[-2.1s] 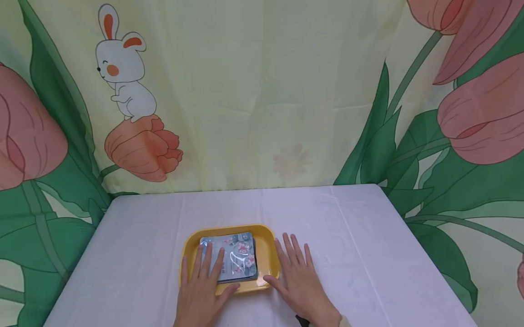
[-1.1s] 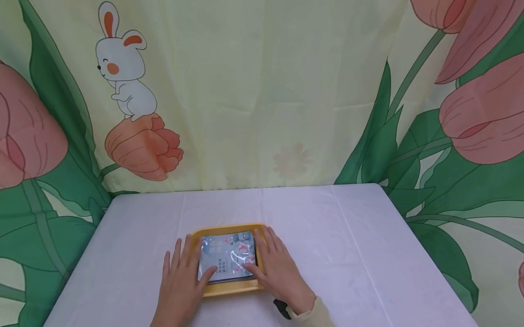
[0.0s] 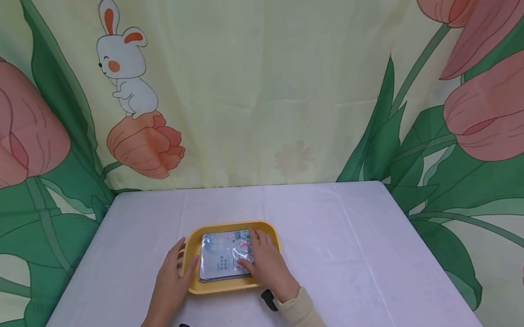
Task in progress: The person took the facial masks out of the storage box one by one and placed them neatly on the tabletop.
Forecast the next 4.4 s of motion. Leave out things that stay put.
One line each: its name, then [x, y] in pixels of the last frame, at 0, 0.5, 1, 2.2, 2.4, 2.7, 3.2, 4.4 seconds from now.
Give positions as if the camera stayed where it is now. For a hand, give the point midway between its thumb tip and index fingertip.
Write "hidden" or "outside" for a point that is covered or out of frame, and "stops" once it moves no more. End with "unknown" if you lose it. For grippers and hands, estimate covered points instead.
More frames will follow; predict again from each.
blue facial mask packet with pink flowers: [228, 254] [228, 254] [227, 254] [226, 255] [227, 254] [228, 254] [230, 253] [243, 245]
left hand: [192, 247] [188, 253] [187, 254] stops
right hand: [246, 248] [246, 248] [250, 246] [250, 242] [250, 242] [250, 239] [249, 238] [263, 234]

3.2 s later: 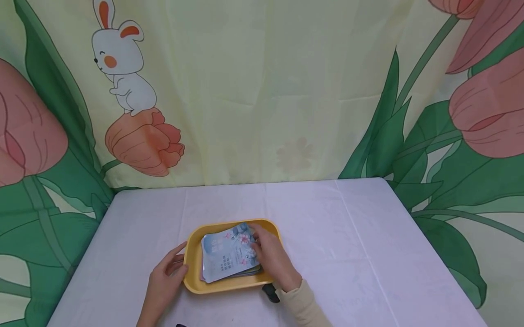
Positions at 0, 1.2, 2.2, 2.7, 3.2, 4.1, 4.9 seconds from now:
blue facial mask packet with pink flowers: [231, 253] [244, 244] [260, 233] [269, 230] [278, 225] [291, 219] [299, 213]
right hand: [251, 237] [264, 233] [283, 223] [293, 220] [301, 217] [316, 212] [326, 208]

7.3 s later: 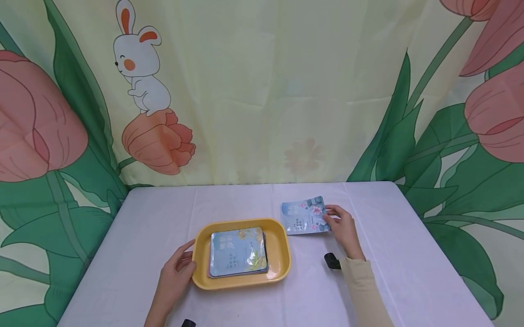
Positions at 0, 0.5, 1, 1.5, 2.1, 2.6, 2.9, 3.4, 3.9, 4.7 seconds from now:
right hand: [328, 212] [325, 214] [323, 215] [325, 214] [323, 214] [317, 213] [312, 213] [302, 215] [291, 219] [275, 228]

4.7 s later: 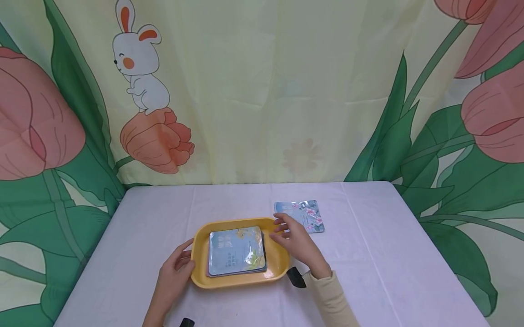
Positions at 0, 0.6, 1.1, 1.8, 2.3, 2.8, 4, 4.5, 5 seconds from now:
blue facial mask packet with yellow flowers: [237, 251] [237, 251] [237, 251] [237, 251] [237, 251] [235, 251] [229, 257] stops
right hand: [274, 227] [265, 233] [260, 239] [254, 243] [256, 244] [255, 244] [250, 245] [252, 245] [249, 248]

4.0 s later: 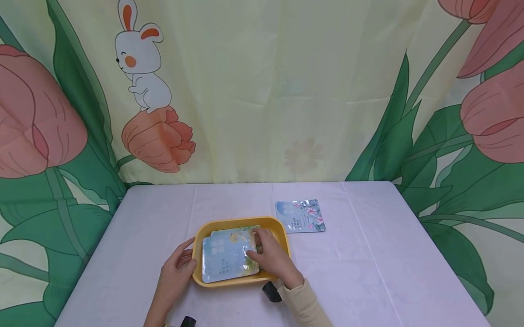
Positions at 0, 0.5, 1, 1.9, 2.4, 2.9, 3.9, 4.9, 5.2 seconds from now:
blue facial mask packet with yellow flowers: [230, 256] [229, 257] [229, 257] [228, 258] [228, 258] [230, 256] [240, 247] [254, 240] [260, 237]
right hand: [251, 244] [253, 243] [250, 247] [249, 247] [249, 245] [251, 242] [261, 234] [276, 228] [281, 225]

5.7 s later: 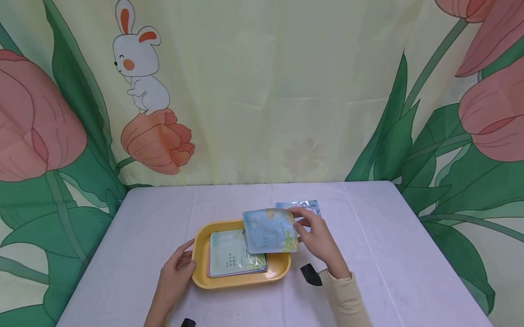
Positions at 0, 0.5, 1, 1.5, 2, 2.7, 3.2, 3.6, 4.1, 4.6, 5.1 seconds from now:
blue facial mask packet with yellow flowers: [271, 232] [282, 229] [292, 224] [301, 221] [309, 217] [323, 213] [335, 212] [343, 210] [349, 211] stops
right hand: [293, 220] [304, 217] [315, 213] [325, 210] [334, 207] [350, 203] [362, 201] [369, 199] [373, 200] stops

